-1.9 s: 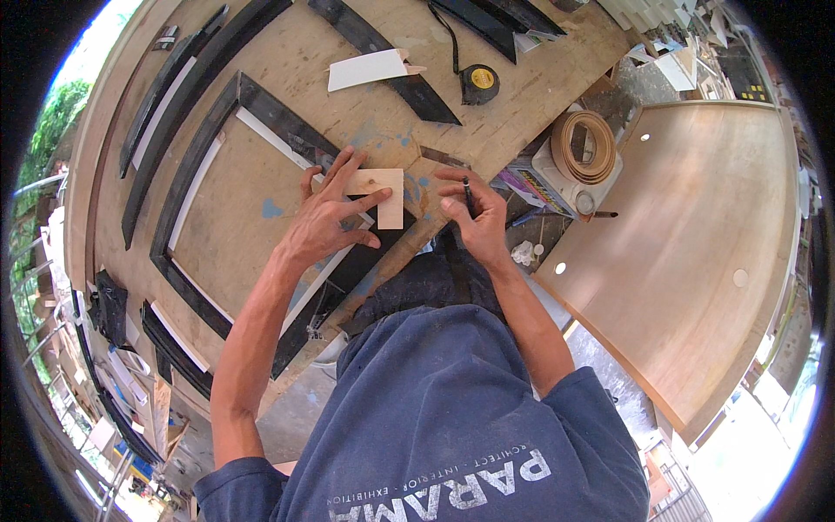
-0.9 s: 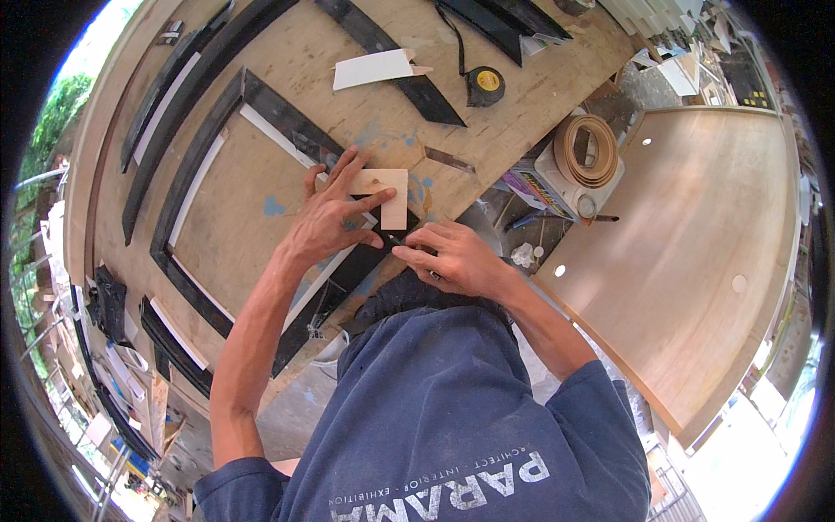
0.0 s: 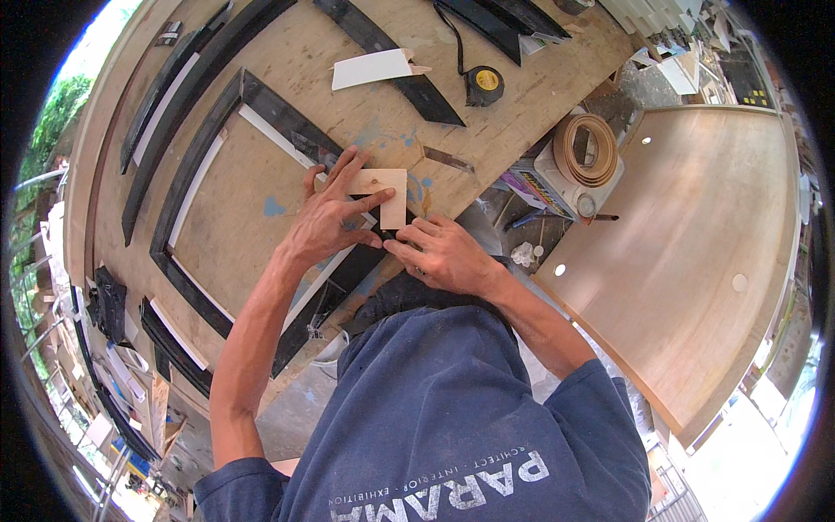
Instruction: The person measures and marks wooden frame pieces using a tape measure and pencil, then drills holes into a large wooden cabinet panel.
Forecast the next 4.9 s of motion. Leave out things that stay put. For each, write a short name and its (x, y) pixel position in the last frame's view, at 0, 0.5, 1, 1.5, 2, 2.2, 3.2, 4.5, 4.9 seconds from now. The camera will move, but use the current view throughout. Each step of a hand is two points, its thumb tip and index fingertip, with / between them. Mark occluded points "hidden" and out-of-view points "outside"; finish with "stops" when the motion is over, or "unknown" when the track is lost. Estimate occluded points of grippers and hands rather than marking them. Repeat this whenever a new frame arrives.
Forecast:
L-shaped plywood piece: (390, 187) (390, 187) (390, 187) (391, 187) (390, 187) (390, 187) (390, 186) (515, 160) (498, 156)
black pencil: (397, 239) (411, 239) (414, 239) (415, 239) (405, 238) (400, 238) (413, 238) (551, 171) (540, 171)
left hand: (370, 248)/(392, 198) (376, 252)/(390, 199) (376, 252)/(390, 199) (376, 252)/(392, 198) (375, 250)/(392, 200) (373, 251)/(390, 199) (375, 251)/(391, 198) (373, 242)/(368, 159) (378, 245)/(368, 177)
right hand: (409, 265)/(388, 244) (423, 266)/(410, 246) (427, 262)/(413, 244) (427, 262)/(415, 246) (419, 263)/(401, 245) (414, 262)/(393, 244) (424, 261)/(412, 244) (526, 163)/(527, 159) (514, 161)/(517, 161)

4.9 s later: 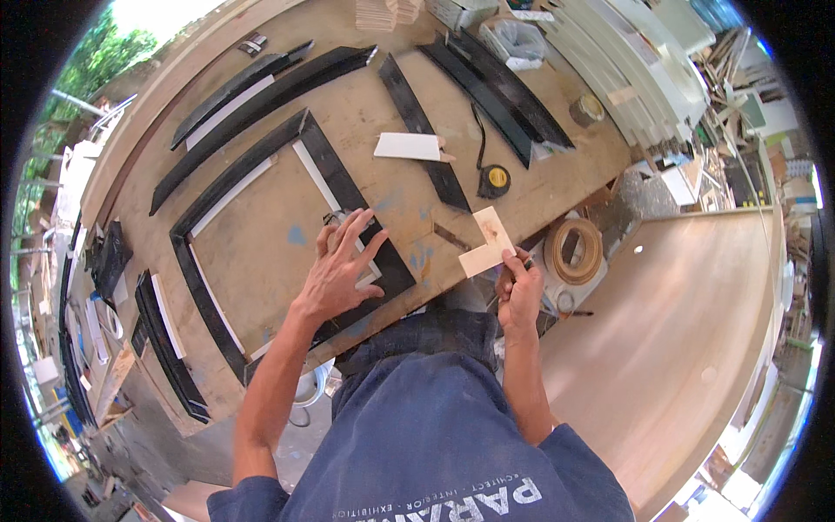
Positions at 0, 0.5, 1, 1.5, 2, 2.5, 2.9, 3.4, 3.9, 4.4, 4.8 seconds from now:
L-shaped plywood piece: (494, 244) (461, 222) stops
black pencil: (527, 262) (490, 216) (423, 275) (422, 278) (424, 269) (446, 269) (463, 266) (473, 261) (454, 259) (282, 340) (286, 343)
left hand: (377, 297)/(385, 237) (385, 324)/(357, 293) (386, 316)/(372, 288) (385, 312)/(372, 288) (390, 313)/(366, 286) (245, 379)/(238, 380) (264, 379)/(253, 371) (268, 379)/(257, 370) (275, 381)/(247, 367) (270, 386)/(261, 371) (271, 395)/(261, 372)
right hand: (507, 251)/(509, 251) (471, 221)/(475, 203) (422, 291)/(414, 270) (418, 293)/(415, 275) (416, 289)/(420, 271) (419, 283)/(434, 272) (434, 274)/(447, 266) (446, 266)/(456, 261) (430, 262)/(440, 252) (291, 366)/(277, 347) (297, 368)/(280, 348)

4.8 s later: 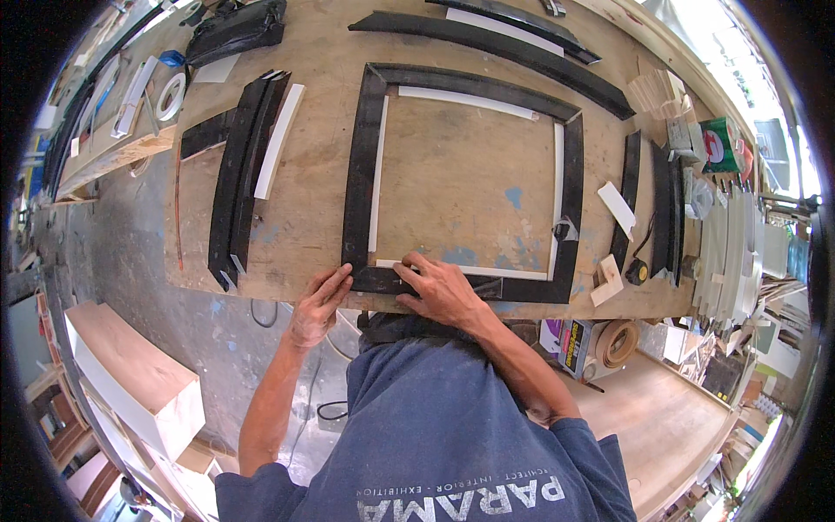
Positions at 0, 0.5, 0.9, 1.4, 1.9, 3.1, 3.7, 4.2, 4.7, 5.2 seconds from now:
black pencil: (410, 269) (398, 265) (484, 280) (564, 295) (562, 292) (558, 288) stops
left hand: (334, 305)/(351, 277) (330, 299)/(344, 276) (462, 290)/(464, 276) (533, 305)/(540, 276) (529, 303)/(536, 276) stops
right hand: (403, 300)/(400, 269) (392, 296)/(394, 272) (532, 282)/(539, 272) (550, 292)/(554, 289) (549, 293)/(551, 290) (545, 291)/(546, 288) (549, 291)/(548, 291) stops

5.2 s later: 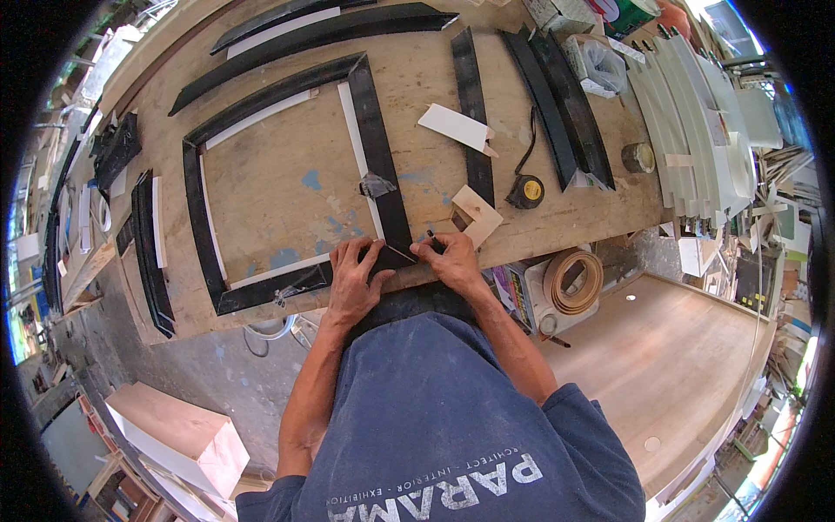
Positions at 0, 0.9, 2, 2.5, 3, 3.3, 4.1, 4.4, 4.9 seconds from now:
black pencil: (434, 240) (434, 240) (425, 233) (414, 207) (413, 206) (412, 214) (413, 217) (412, 213) (411, 210)
right hand: (412, 246)/(420, 252) (413, 247)/(420, 250) (412, 249)/(421, 239) (396, 225)/(413, 210) (399, 227)/(412, 210) (398, 226)/(411, 221) (397, 220)/(414, 227) (397, 218)/(414, 233) (395, 219)/(410, 234)

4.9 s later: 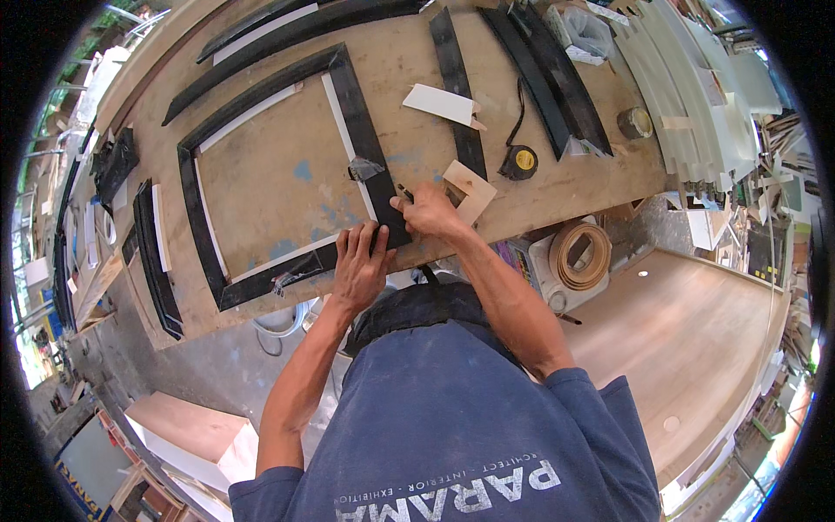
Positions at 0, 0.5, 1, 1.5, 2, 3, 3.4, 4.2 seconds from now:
L-shaped plywood piece: (476, 191) (476, 191) (476, 191) (476, 191) (476, 191) (476, 191) (476, 191) (464, 150)
black pencil: (406, 193) (410, 198) (418, 210) (415, 215) (415, 214) (427, 214) (432, 219) (423, 216)
left hand: (390, 255)/(385, 229) (391, 255)/(388, 229) (391, 255)/(389, 230) (382, 250)/(374, 215) (370, 263)/(381, 211) (348, 215)/(338, 184) (334, 213)/(335, 198) (431, 150)/(450, 130)
right hand: (389, 203)/(407, 217) (394, 210)/(406, 208) (402, 235)/(412, 221) (405, 234)/(414, 225) (406, 236)/(414, 229) (411, 236)/(426, 226) (412, 239)/(428, 231) (408, 236)/(419, 226)

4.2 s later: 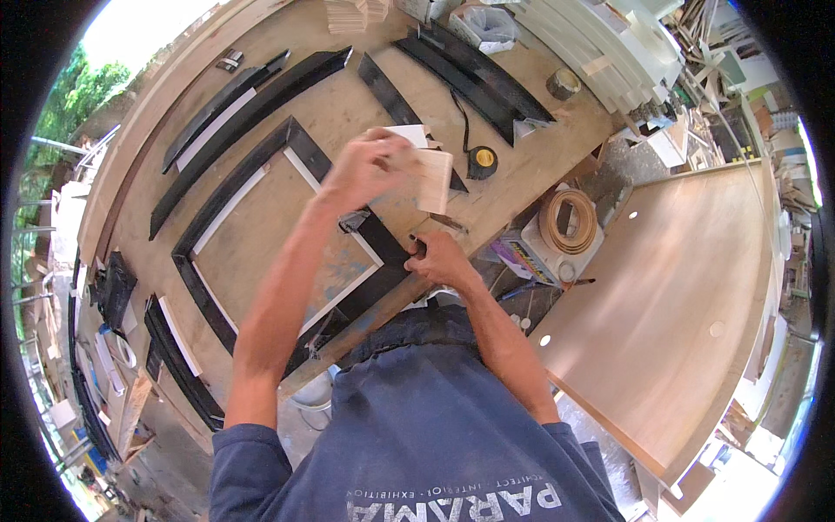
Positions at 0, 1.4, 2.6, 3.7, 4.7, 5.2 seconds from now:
L-shaped plywood piece: (429, 170) (343, 248) (363, 259) (364, 259) (359, 262) (282, 265)
left hand: (401, 181)/(410, 157) (324, 232)/(321, 213) (359, 260)/(331, 227) (386, 298)/(343, 243) (346, 285)/(337, 261) (273, 287)/(258, 278)

